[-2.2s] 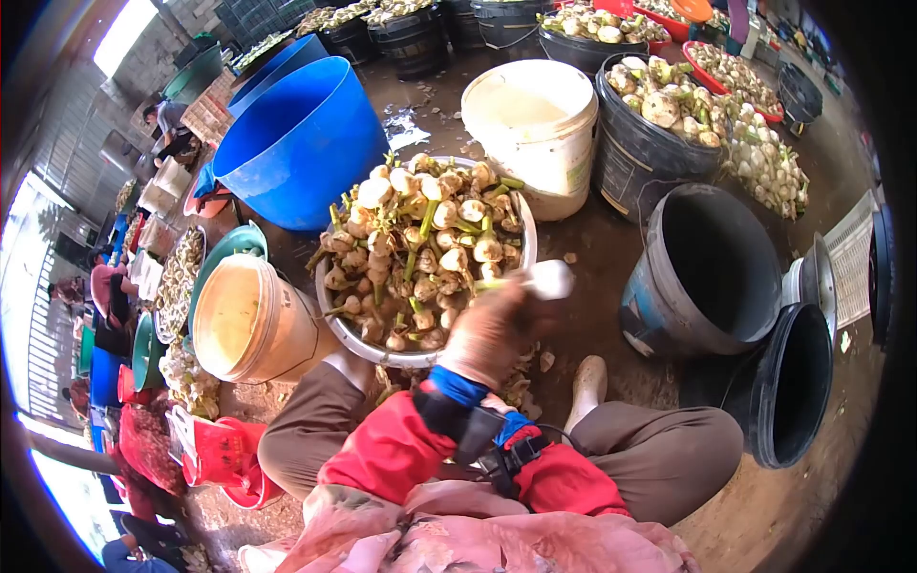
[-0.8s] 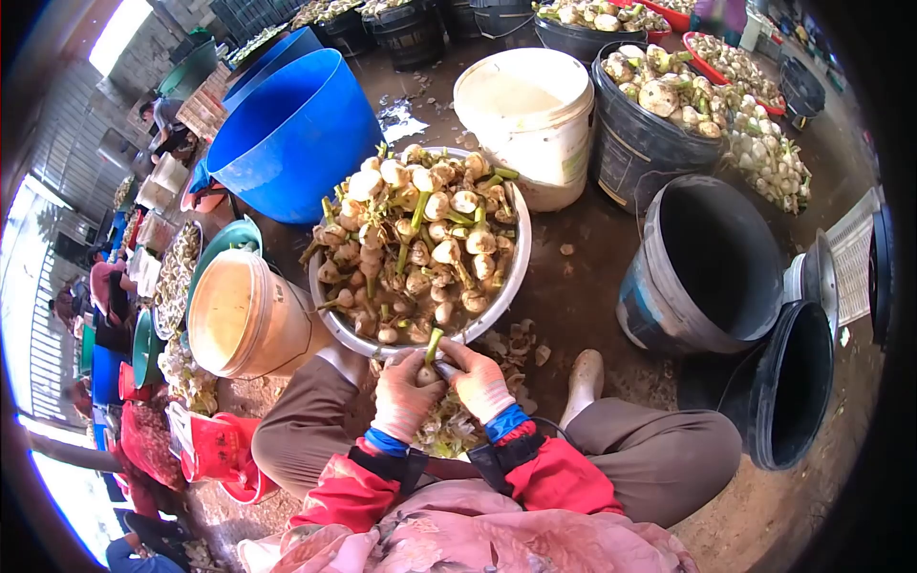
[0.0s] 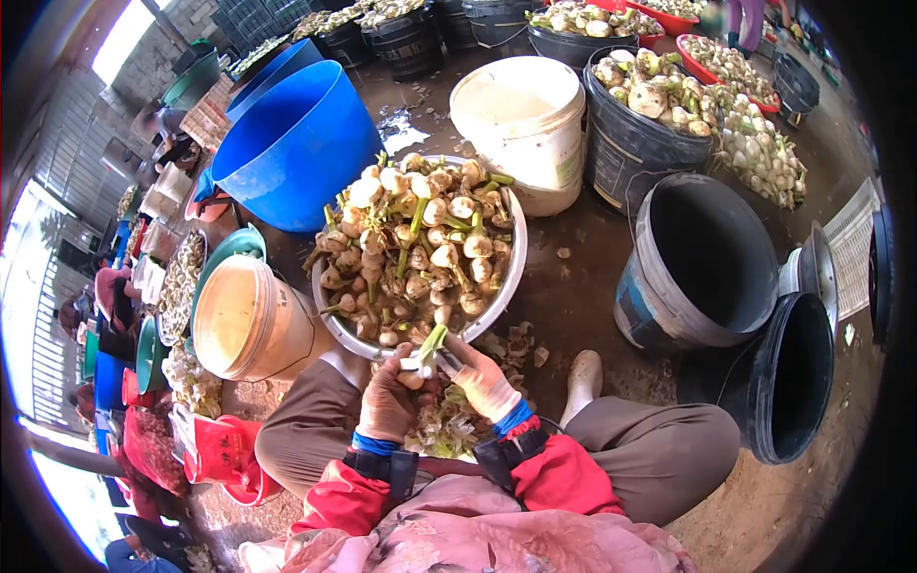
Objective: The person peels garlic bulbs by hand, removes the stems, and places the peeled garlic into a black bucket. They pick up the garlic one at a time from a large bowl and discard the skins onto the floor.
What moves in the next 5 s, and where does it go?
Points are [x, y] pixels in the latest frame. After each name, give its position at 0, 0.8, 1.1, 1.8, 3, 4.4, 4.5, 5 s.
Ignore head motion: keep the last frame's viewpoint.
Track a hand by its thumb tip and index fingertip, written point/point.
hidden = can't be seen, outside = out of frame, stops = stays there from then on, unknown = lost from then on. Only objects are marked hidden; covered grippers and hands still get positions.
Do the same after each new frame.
small peeling knife: [447, 360] [461, 356] [449, 361] hidden [456, 367] [473, 343] stops
garlic bulb with green stem: [415, 371] [429, 371] [424, 386] [388, 346] [443, 138] hidden hidden hidden
left hand: [392, 358]/[411, 350] [407, 354]/[408, 341] [430, 376]/[430, 366] [367, 337]/[378, 338] [413, 147]/[424, 147] [423, 299]/[421, 299] [437, 294]/[433, 279] [453, 278]/[457, 263]
right hand: [442, 362]/[436, 336] [456, 356]/[449, 335] [443, 361]/[437, 341] [507, 345]/[474, 330] [453, 367]/[453, 358] [476, 354]/[477, 330] stops

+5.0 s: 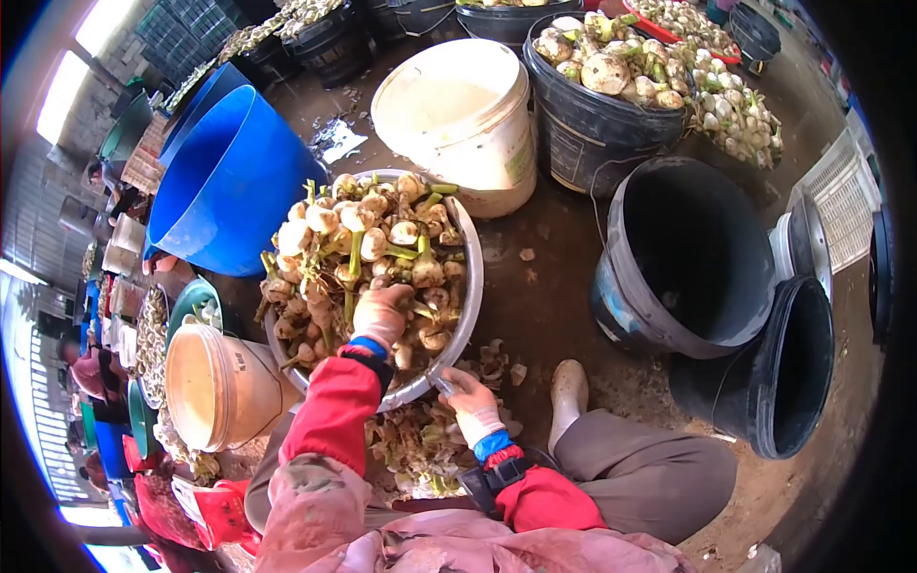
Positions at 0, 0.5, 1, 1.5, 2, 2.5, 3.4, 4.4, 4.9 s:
small peeling knife: [441, 385] [424, 409] [424, 420] [415, 420] [416, 420] [464, 387] [481, 397] [418, 439] [424, 423]
garlic bulb with green stem: [384, 289] [401, 416] [398, 436] [386, 431] [385, 421] [352, 461] [301, 437] [293, 416] hidden
left hand: [406, 314]/[408, 296] [419, 433]/[392, 398] [415, 443]/[385, 414] [373, 444]/[375, 413] [360, 422]/[364, 404] [316, 443]/[342, 440] [294, 434]/[302, 426] [280, 417]/[289, 407] [417, 300]/[406, 277]
right hand: [444, 392]/[443, 370] [425, 412]/[417, 378] [421, 419]/[414, 395] [410, 422]/[402, 399] [405, 424]/[398, 399] [452, 387]/[449, 365] [467, 397]/[465, 364] [412, 439]/[406, 427] [420, 432]/[405, 419]

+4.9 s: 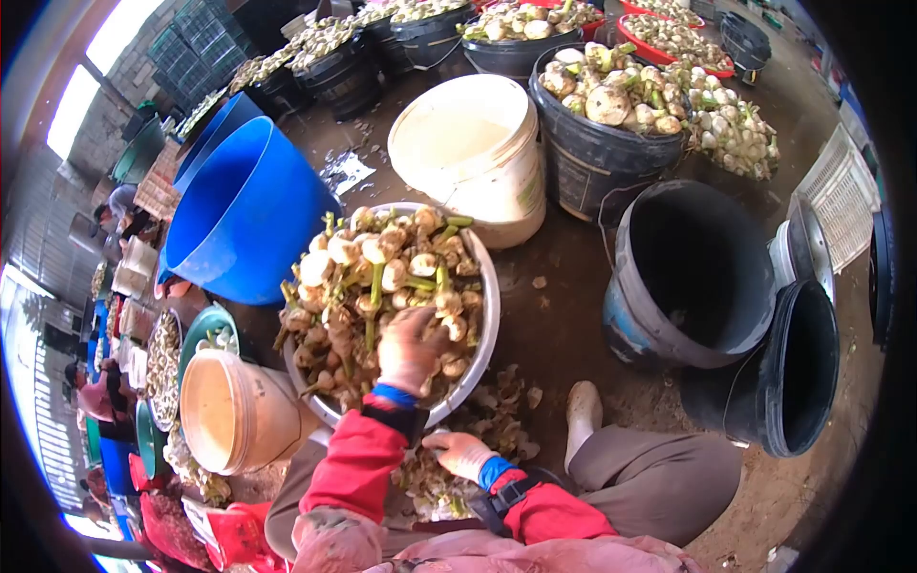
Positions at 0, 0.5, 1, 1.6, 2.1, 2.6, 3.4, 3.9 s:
small peeling knife: [445, 446] [449, 432] [436, 441] [442, 442] [441, 442] [425, 463] [425, 452] [478, 412]
garlic bulb with green stem: hidden [452, 330] [426, 459] [406, 466] [409, 461] [410, 475] [398, 485] [388, 464]
left hand: [440, 327]/[428, 306] [468, 347]/[449, 315] [450, 476]/[414, 432] [382, 463]/[394, 438] [377, 458]/[410, 441] [379, 467]/[392, 433] [359, 475]/[390, 467] [353, 471]/[365, 452]
right hand: [441, 455]/[426, 443] [448, 431]/[442, 422] [433, 446]/[428, 422] [436, 444]/[424, 423] [432, 446]/[424, 425] [419, 458]/[405, 442] [426, 461]/[413, 440] [479, 405]/[473, 384]

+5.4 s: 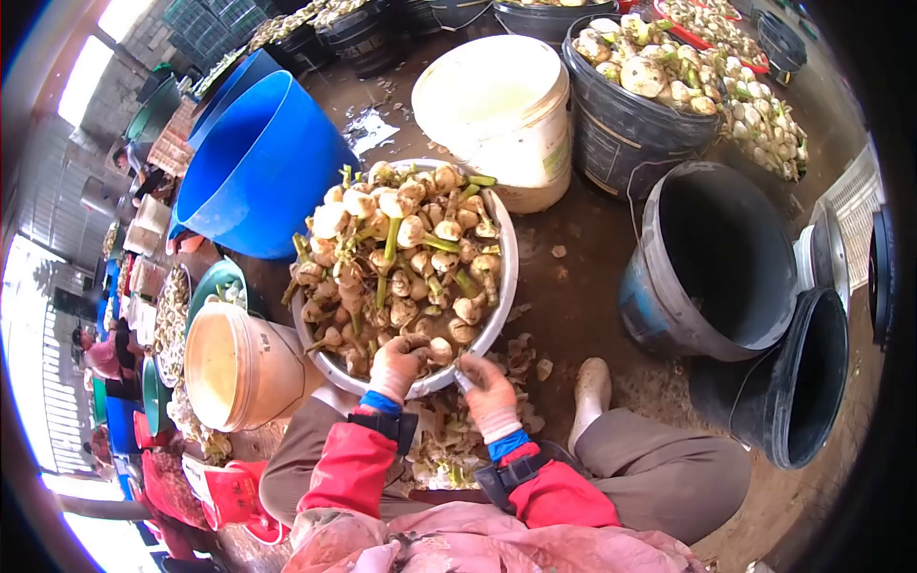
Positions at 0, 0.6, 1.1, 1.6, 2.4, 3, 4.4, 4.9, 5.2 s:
small peeling knife: [464, 380] [434, 412] hidden hidden [419, 446] hidden [435, 442] [440, 411] [443, 402]
small garlic bulb: [434, 352] [415, 426] [435, 420] [427, 425] [400, 428] [408, 417] [403, 368] hidden hidden
left hand: [430, 350]/[430, 342] [436, 437]/[418, 407] [444, 434]/[438, 416] [444, 435]/[422, 411] [361, 386]/[384, 387] [423, 415]/[411, 400] [406, 376]/[402, 359] [440, 297]/[422, 302] [434, 320]/[428, 324]
right hand: [456, 381]/[459, 361] [431, 415]/[424, 386] [449, 410]/[443, 385] [440, 421]/[427, 386] [419, 450]/[409, 435] [415, 450]/[411, 436] [430, 447]/[429, 435] [444, 417]/[432, 402] [445, 403]/[440, 392]

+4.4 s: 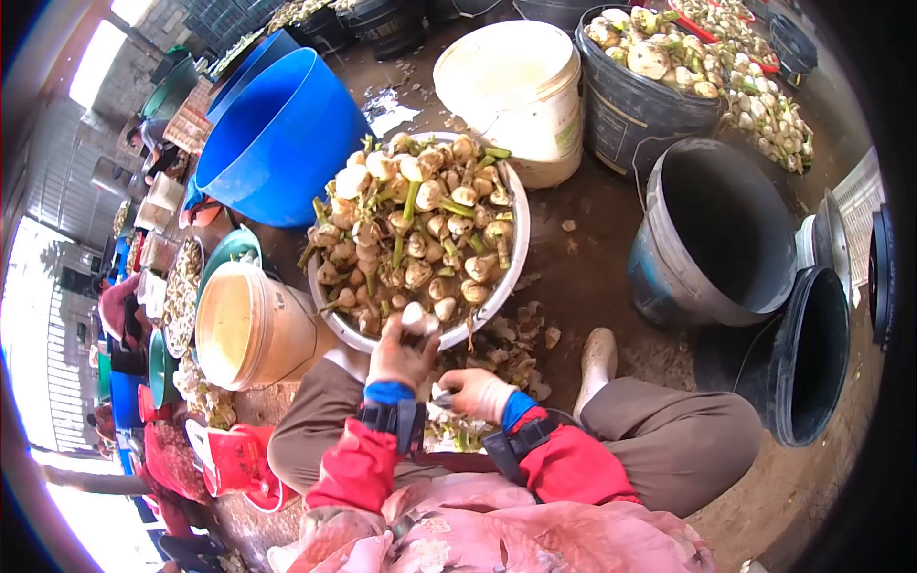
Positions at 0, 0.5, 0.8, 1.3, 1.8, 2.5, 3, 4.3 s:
small peeling knife: [444, 397] [450, 368] [453, 360] [451, 348] [452, 353] [454, 359] hidden hidden
small garlic bulb with green stem: hidden hidden [442, 314] [431, 358] [443, 376] [440, 376] [422, 375] [413, 381]
left hand: [420, 326]/[416, 311] [455, 255]/[437, 261] [447, 283]/[440, 288] [434, 357]/[433, 340] [450, 378]/[437, 352] [449, 386]/[434, 359] [432, 366]/[401, 342] [425, 378]/[412, 367]
right hand: [440, 401]/[439, 391] [455, 373]/[443, 359] [456, 361]/[451, 351] [447, 348]/[445, 330] [457, 361]/[452, 344] [451, 367]/[443, 344] [440, 379]/[421, 362] [442, 378]/[425, 352]

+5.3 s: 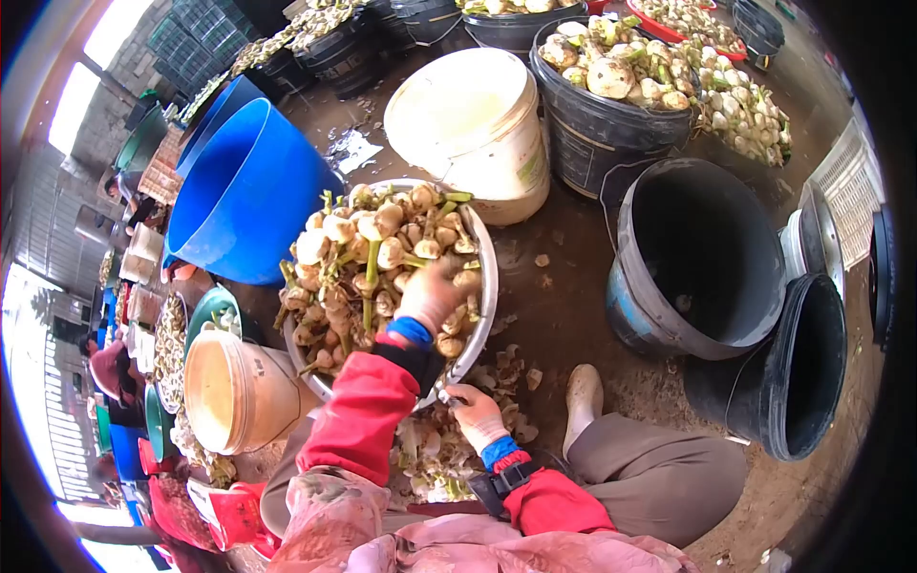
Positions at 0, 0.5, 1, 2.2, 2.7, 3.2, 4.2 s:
small peeling knife: [453, 400] [458, 381] [437, 415] [439, 413] [433, 419] [428, 424] hidden
garlic bulb with long stem: [456, 318] [428, 364] [419, 433] [419, 429] [419, 443] [385, 442] [398, 465]
left hand: [465, 279]/[456, 271] [444, 373]/[425, 351] [434, 437]/[410, 418] [394, 432]/[421, 433] [432, 447]/[420, 436] [373, 468]/[360, 452] [384, 489]/[375, 486]
right hand: [453, 407]/[445, 392] [458, 386]/[462, 363] [434, 424]/[423, 395] [435, 416]/[429, 393] [452, 400]/[447, 385] [427, 427]/[420, 408] [452, 417]/[440, 400]

